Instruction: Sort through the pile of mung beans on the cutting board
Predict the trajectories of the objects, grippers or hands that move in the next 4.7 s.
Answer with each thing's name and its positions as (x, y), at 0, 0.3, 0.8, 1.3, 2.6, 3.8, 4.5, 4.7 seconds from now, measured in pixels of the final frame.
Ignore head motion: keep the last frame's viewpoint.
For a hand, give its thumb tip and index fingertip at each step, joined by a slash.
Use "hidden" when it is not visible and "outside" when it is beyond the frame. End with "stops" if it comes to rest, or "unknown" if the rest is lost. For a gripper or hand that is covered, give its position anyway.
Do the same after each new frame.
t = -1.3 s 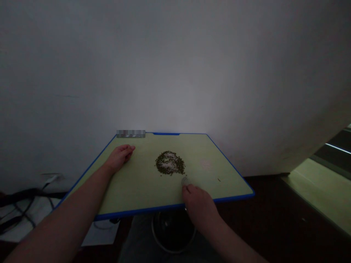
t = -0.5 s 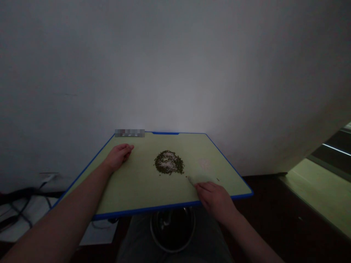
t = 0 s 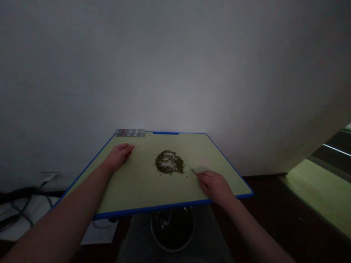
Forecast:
clear plastic protractor: (197, 174) (202, 176) (191, 176) (189, 176) (190, 181) (181, 197) (187, 181) (195, 180)
right hand: (201, 180)/(195, 176) (204, 179)/(198, 176) (199, 182)/(193, 178) (198, 182)/(192, 179) (198, 186)/(190, 183) (190, 195)/(185, 194) (194, 191)/(189, 184) (198, 188)/(193, 181)

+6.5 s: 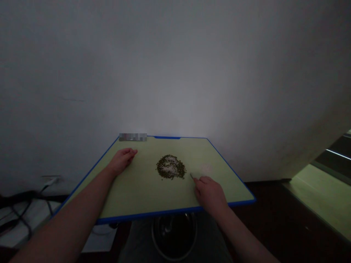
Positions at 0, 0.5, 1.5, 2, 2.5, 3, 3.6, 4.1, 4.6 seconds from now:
clear plastic protractor: (194, 179) (200, 172) (187, 187) (185, 186) (189, 185) (198, 180) (200, 173) (190, 180) (189, 186)
right hand: (198, 187)/(193, 180) (202, 177)/(200, 176) (195, 193)/(188, 188) (190, 193)/(185, 188) (195, 195)/(191, 189) (201, 188)/(198, 184) (203, 181)/(200, 179) (196, 186)/(192, 184) (196, 191)/(191, 188)

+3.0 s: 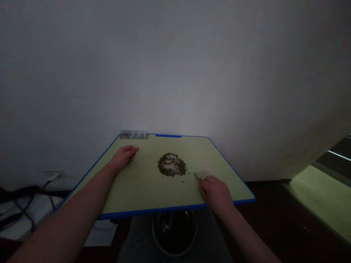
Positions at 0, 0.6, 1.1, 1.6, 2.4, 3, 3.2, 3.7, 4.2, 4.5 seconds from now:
clear plastic protractor: (199, 178) (201, 172) (190, 178) (190, 184) (191, 177) (176, 173) (171, 170) (171, 184) (183, 196) (186, 199)
right hand: (202, 186)/(199, 182) (204, 179)/(201, 178) (197, 184)/(192, 182) (197, 189)/(191, 186) (197, 177)/(194, 174) (180, 177)/(177, 174) (176, 172)/(172, 171) (179, 179)/(174, 178) (190, 191)/(186, 191) (192, 194)/(188, 193)

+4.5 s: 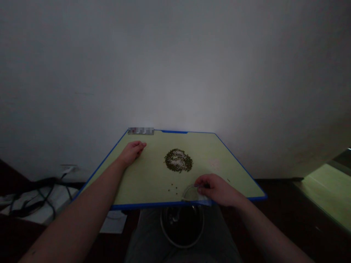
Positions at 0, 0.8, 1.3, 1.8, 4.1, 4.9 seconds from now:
clear plastic protractor: (194, 194) (167, 187) (184, 191) (191, 194) (202, 170) (212, 167)
right hand: (200, 189)/(196, 188) (170, 177)/(164, 180) (189, 185)/(184, 185) (198, 190)/(193, 189) (208, 170)/(206, 168) (217, 166)/(215, 165)

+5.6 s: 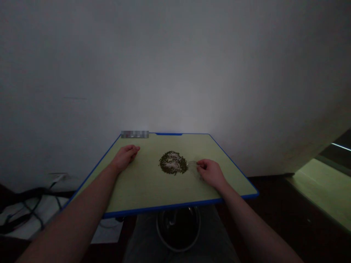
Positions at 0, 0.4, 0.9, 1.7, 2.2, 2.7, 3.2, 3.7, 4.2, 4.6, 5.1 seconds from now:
clear plastic protractor: (194, 167) (200, 171) (202, 173) (198, 172) (197, 173) (196, 172) (195, 171) (194, 170) (193, 169) stops
right hand: (200, 167)/(197, 165) (207, 171)/(204, 168) (207, 172)/(204, 169) (205, 170)/(201, 167) (205, 173)/(200, 169) (204, 172)/(199, 168) (202, 172)/(197, 168) (201, 171)/(196, 167) (199, 171)/(195, 167) (198, 170)/(193, 166) (197, 169)/(193, 165)

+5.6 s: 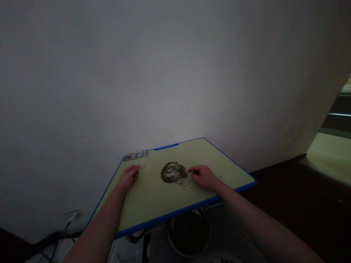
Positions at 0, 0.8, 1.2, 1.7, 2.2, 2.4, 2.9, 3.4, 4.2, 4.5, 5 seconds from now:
clear plastic protractor: (188, 174) (187, 175) (187, 174) (184, 175) (180, 189) (192, 179) (189, 197) (167, 201) (183, 199) (186, 200) (175, 199)
right hand: (193, 173)/(188, 171) (193, 175)/(188, 173) (191, 174)/(187, 172) (188, 176)/(183, 174) (186, 182)/(180, 180) (196, 178)/(191, 174) (198, 196)/(192, 190) (170, 190)/(164, 193) (188, 192)/(181, 191) (192, 194)/(185, 192) (181, 192)/(174, 191)

